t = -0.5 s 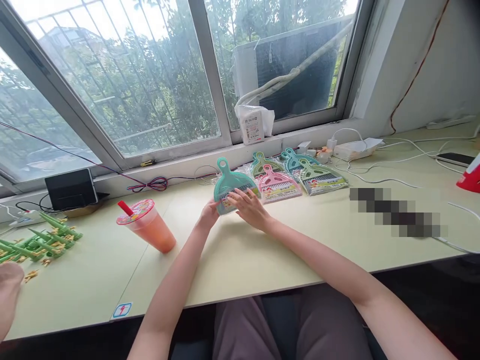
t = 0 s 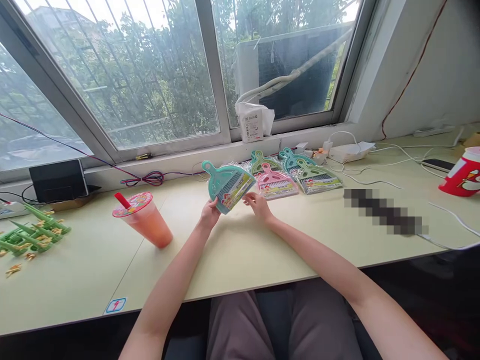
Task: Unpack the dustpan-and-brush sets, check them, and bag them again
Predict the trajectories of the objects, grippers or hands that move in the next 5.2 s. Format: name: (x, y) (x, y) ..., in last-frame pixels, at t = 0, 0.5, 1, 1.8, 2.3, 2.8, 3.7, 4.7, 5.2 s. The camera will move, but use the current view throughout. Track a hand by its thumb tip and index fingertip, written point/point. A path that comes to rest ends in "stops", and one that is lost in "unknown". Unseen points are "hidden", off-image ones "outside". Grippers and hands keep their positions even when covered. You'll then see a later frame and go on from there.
teal dustpan: (227, 184) (230, 197) (229, 204) (245, 186) (225, 204) (235, 214) (240, 216) (233, 217) (233, 218)
teal hand brush: (225, 183) (230, 196) (229, 203) (243, 185) (224, 203) (233, 212) (240, 216) (288, 212) (291, 226)
colorful label card: (235, 191) (241, 204) (244, 202) (258, 186) (255, 218) (263, 236) stops
clear plastic bag: (227, 185) (227, 196) (211, 200) (185, 206) stops
left hand: (220, 196)/(222, 191) (211, 194)/(217, 191) (199, 188)/(192, 183) (188, 193)/(183, 188) (207, 195)/(207, 205) (220, 199)/(222, 209) (227, 198)/(227, 207) (221, 203)/(221, 211) (215, 198)/(216, 205)
right hand: (241, 195)/(244, 200) (239, 199)/(247, 201) (243, 200)/(246, 198) (258, 183)/(261, 184) (257, 214)/(259, 210) (234, 203)/(237, 201) (235, 205)/(239, 208) (273, 209)/(279, 203) (284, 220)/(285, 214)

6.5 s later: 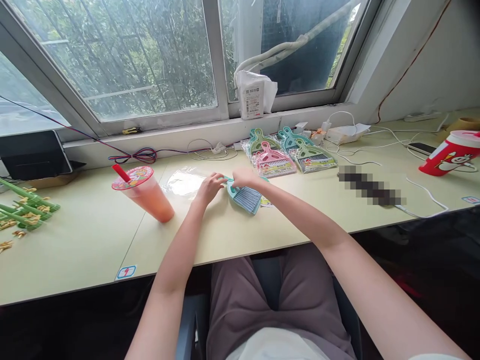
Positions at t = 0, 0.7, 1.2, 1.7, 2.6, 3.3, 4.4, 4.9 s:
teal dustpan: (241, 196) (244, 194) (245, 193) (236, 184) (223, 171) (225, 167) (232, 177) (231, 179)
teal hand brush: (241, 195) (242, 194) (242, 194) (235, 183) (221, 169) (223, 166) (230, 177) (229, 178)
colorful label card: (265, 202) (265, 202) (265, 202) (265, 202) (240, 175) (241, 167) (245, 174) (247, 176)
left hand: (222, 186)/(229, 183) (223, 183)/(226, 185) (223, 179)/(224, 175) (228, 177)/(226, 175) (222, 173)/(216, 171) (231, 177)/(217, 167) (203, 183)/(198, 182) (196, 183)/(195, 184)
right hand: (236, 187)/(237, 184) (234, 187)/(236, 186) (235, 186)/(238, 186) (257, 192)/(254, 188) (238, 168)/(246, 170) (237, 170)/(238, 168) (242, 177)/(245, 175) (241, 179)/(242, 176)

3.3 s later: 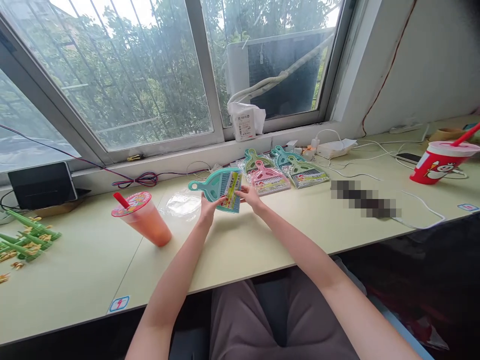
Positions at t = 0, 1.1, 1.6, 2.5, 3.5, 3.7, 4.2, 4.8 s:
teal dustpan: (221, 188) (230, 196) (228, 198) (223, 192) (230, 180) (233, 178) (228, 183) (228, 188)
teal hand brush: (220, 187) (227, 196) (226, 198) (220, 190) (229, 178) (232, 176) (226, 181) (226, 186)
colorful label card: (232, 190) (236, 195) (235, 196) (228, 192) (236, 184) (240, 184) (235, 189) (235, 192)
clear plastic bag: (182, 206) (183, 211) (181, 211) (201, 181) (218, 173) (221, 172) (220, 177) (221, 183)
left hand: (227, 197)/(214, 188) (202, 204)/(197, 203) (195, 205)/(194, 205) (210, 192)/(212, 193) (223, 189)/(230, 188) (229, 190)/(234, 186) (225, 193)/(222, 195) (222, 197)/(226, 196)
right hand: (232, 190)/(234, 188) (239, 197)/(242, 194) (237, 198)/(239, 196) (229, 192)/(230, 190) (238, 185)/(240, 185) (241, 184)/(243, 184) (234, 189)/(237, 189) (234, 194)/(236, 193)

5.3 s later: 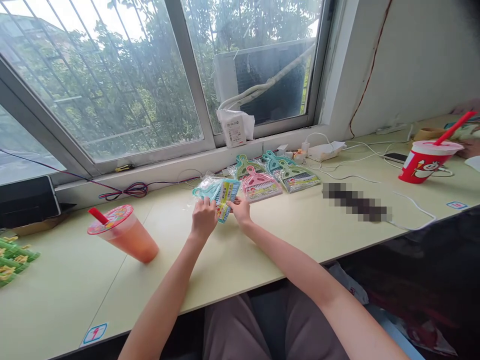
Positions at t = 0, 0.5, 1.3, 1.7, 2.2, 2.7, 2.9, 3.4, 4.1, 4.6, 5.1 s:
teal dustpan: (220, 196) (209, 204) (216, 192) (221, 188) (221, 187) (230, 184) (234, 183) (221, 189) (216, 188) (217, 189) (212, 198)
teal hand brush: (217, 194) (209, 202) (214, 190) (220, 186) (220, 185) (228, 182) (232, 181) (220, 187) (215, 187) (216, 187) (211, 197)
colorful label card: (226, 199) (216, 206) (222, 196) (230, 194) (229, 193) (235, 191) (237, 189) (228, 196) (224, 196) (224, 195) (218, 201)
clear plastic bag: (211, 190) (199, 199) (210, 188) (218, 185) (218, 185) (227, 183) (231, 182) (220, 188) (216, 188) (217, 189) (212, 198)
left hand: (212, 210)/(215, 207) (209, 208)/(214, 191) (198, 198)/(177, 192) (220, 197)/(222, 196) (224, 203)/(205, 196) (227, 202)/(228, 201) (223, 198)/(228, 198) (220, 202)/(216, 199) (217, 201)/(210, 198) (217, 203)/(209, 201) (210, 205)/(208, 200)
right hand: (226, 201)/(227, 199) (218, 207)/(218, 203) (225, 197)/(227, 196) (230, 193)/(232, 193) (230, 195)/(232, 194) (236, 193)/(238, 193) (237, 193)/(240, 192) (229, 197)/(232, 196) (225, 199)/(233, 197) (221, 200)/(232, 198) (236, 196)/(232, 189)

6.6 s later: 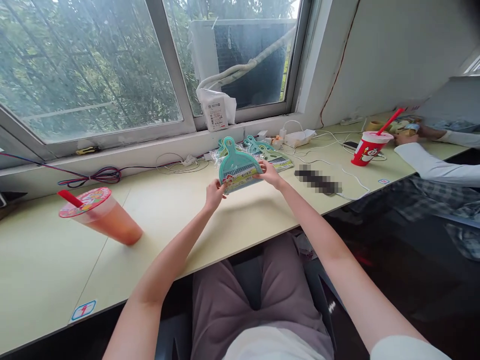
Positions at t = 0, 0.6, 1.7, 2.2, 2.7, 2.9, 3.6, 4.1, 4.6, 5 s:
teal dustpan: (238, 167) (239, 166) (241, 167) (240, 169) (243, 168) (244, 167) (211, 175) (209, 171) stops
teal hand brush: (237, 166) (238, 164) (240, 165) (239, 167) (241, 166) (242, 165) (209, 173) (207, 170) stops
colorful label card: (241, 179) (242, 174) (240, 174) (242, 175) (246, 175) (247, 175) (212, 185) (215, 175) stops
clear plastic bag: (238, 167) (239, 166) (241, 167) (240, 169) (243, 168) (244, 167) (211, 175) (208, 171) stops
left hand: (228, 183)/(225, 186) (234, 183)/(223, 171) (193, 182)/(193, 180) (199, 185)/(202, 183) (200, 185)/(203, 183) (201, 183)/(203, 182) (201, 180)/(200, 179) (204, 184)/(204, 177) (199, 182)/(194, 178) (198, 183)/(192, 177)
right hand: (252, 177)/(255, 167) (254, 172)/(255, 160) (246, 176)/(242, 176) (251, 165)/(252, 162) unknown

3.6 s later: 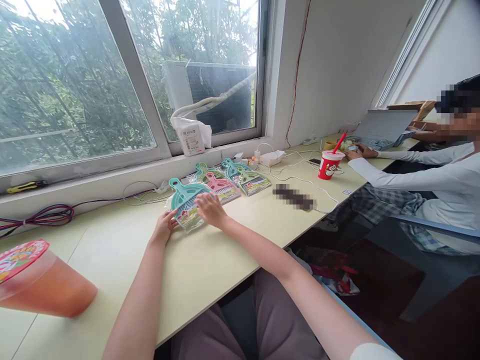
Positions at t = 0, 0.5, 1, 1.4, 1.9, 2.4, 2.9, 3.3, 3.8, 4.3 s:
teal dustpan: (190, 203) (187, 199) (186, 200) (185, 200) (189, 205) (191, 202) (188, 200) (165, 203) (194, 199) (200, 209)
teal hand brush: (188, 201) (185, 198) (184, 199) (183, 199) (187, 204) (189, 202) (186, 198) (165, 202) (193, 198) (218, 210)
colorful label card: (192, 214) (194, 203) (193, 207) (194, 207) (198, 211) (205, 205) (203, 203) (246, 211) (257, 207) (257, 207)
clear plastic bag: (190, 203) (187, 199) (185, 200) (184, 200) (183, 204) (122, 226) (112, 231) stops
left hand: (178, 210)/(177, 209) (182, 215)/(182, 206) (176, 213)/(171, 208) (175, 214)/(168, 207) (163, 210)/(167, 208) (133, 225)/(117, 230) (178, 204)/(179, 204) (150, 212)/(158, 208) (184, 206)/(186, 208) (187, 204)/(190, 214)
right hand: (199, 205)/(196, 201) (199, 201)/(201, 201) (198, 207)/(200, 213) (199, 207)/(198, 209) (197, 210)/(204, 206) (202, 204)/(207, 201) (200, 205)/(205, 201) (246, 213)/(247, 204) (212, 205)/(209, 197) (208, 198)/(215, 202)

